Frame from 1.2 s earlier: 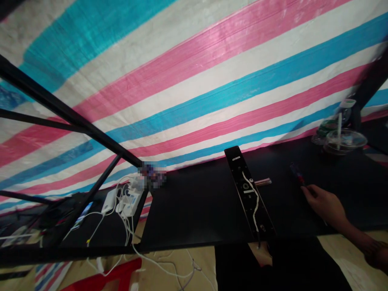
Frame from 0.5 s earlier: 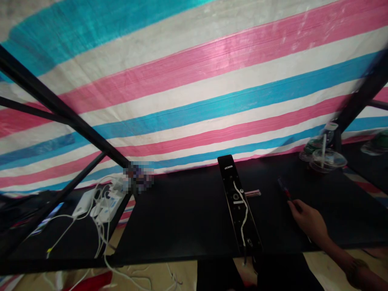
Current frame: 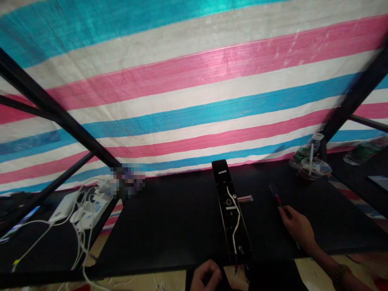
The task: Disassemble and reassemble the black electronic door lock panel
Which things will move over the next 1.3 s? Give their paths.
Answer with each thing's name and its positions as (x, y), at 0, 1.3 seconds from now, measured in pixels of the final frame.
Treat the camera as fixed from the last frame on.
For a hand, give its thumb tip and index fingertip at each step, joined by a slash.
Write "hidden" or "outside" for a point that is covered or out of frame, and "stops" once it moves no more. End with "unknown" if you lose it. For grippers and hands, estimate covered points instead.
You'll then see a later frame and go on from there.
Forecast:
left hand: (219, 267)/(217, 280) (223, 216)/(221, 211)

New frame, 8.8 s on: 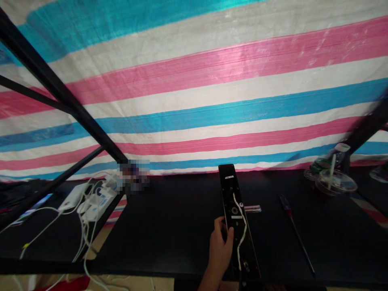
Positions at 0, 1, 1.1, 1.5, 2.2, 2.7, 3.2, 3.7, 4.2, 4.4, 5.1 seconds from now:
black door lock panel: (238, 218) (238, 218) (238, 218) (238, 221) (238, 225) (239, 219) (238, 217) (239, 222) (239, 223) (239, 225) (239, 227)
left hand: (230, 227)/(227, 220) (230, 228)/(226, 214) (229, 228)/(226, 214) (229, 230)/(226, 216) (228, 230)/(222, 211) (227, 217)/(222, 204) (228, 215)/(222, 204) (229, 221)/(231, 218) (228, 225)/(229, 220) (230, 229)/(229, 222) (233, 234)/(230, 224)

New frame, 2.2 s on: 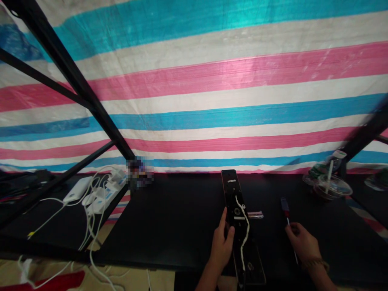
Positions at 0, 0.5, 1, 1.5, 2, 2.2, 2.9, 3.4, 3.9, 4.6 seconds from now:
black door lock panel: (241, 222) (241, 217) (240, 215) (241, 220) (241, 221) (241, 223) (242, 225) (241, 217) (241, 214) (242, 221)
left hand: (232, 226)/(225, 209) (231, 214)/(225, 203) (231, 212)/(225, 202) (232, 218)/(234, 216) (232, 221)/(231, 218) (233, 226)/(231, 220) (236, 230)/(232, 221) (234, 214)/(233, 214) (234, 210)/(234, 212) (234, 224)/(232, 218)

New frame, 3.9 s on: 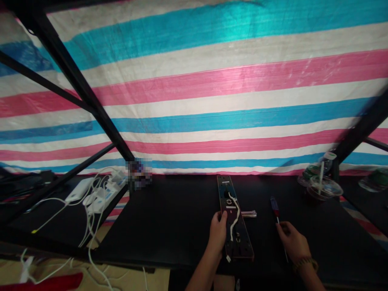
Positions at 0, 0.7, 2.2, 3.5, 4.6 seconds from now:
black door lock panel: (234, 214) (235, 221) (235, 228) stops
purple and red handled screwdriver: (278, 220) (278, 220) (281, 221) (243, 165) (238, 163)
left hand: (227, 209)/(227, 212) (226, 223)/(226, 218) (224, 230)/(218, 221) (227, 217)/(220, 204) (228, 219)/(221, 204)
right hand: (277, 225)/(278, 228) (277, 225)/(278, 228) (280, 224)/(282, 227) (239, 166)/(236, 168) (231, 163)/(233, 163)

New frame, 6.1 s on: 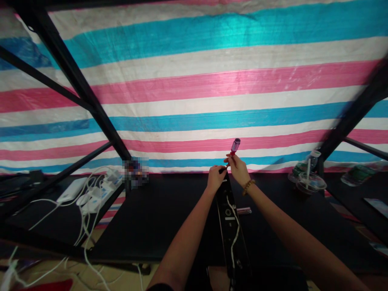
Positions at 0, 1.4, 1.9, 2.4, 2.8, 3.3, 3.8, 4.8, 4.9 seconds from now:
purple and red handled screwdriver: (232, 156) (229, 156) (231, 155) (232, 156) (254, 159) (282, 206) (277, 225) (260, 237) (254, 233)
left hand: (226, 170)/(227, 168) (228, 170)/(226, 168) (228, 170)/(226, 168) (228, 169)/(226, 167) (215, 171)/(216, 170) (186, 204)/(187, 203) (219, 233)/(215, 222) (226, 233)/(220, 220) (225, 233)/(220, 219)
right hand: (228, 159)/(227, 158) (227, 158)/(226, 160) (229, 156)/(226, 157) (230, 157)/(227, 157) (251, 161)/(246, 162) (278, 205)/(276, 206) (272, 228)/(267, 225) (252, 236)/(247, 234) (250, 236)/(245, 233)

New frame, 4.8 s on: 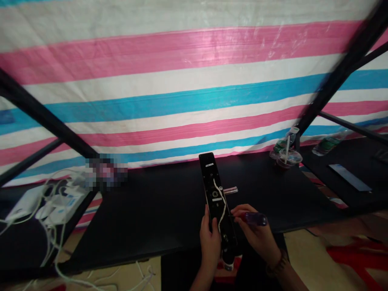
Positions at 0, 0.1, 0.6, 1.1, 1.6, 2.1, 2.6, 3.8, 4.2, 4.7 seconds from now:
purple and red handled screwdriver: (244, 217) (239, 215) (237, 227) (234, 221) (234, 217) (237, 216) (235, 213) (234, 215) (235, 211) (245, 216)
left hand: (212, 218)/(207, 205) (212, 217)/(206, 205) (224, 222)/(227, 214) (223, 216)/(227, 214) stops
right hand: (237, 218)/(232, 218) (235, 218)/(230, 217) (230, 224)/(224, 221) (229, 222)/(223, 221) (231, 220)/(225, 218) (231, 218)/(225, 215) (231, 218)/(224, 213) (231, 219)/(224, 213) (233, 218)/(227, 214) (238, 219)/(231, 216)

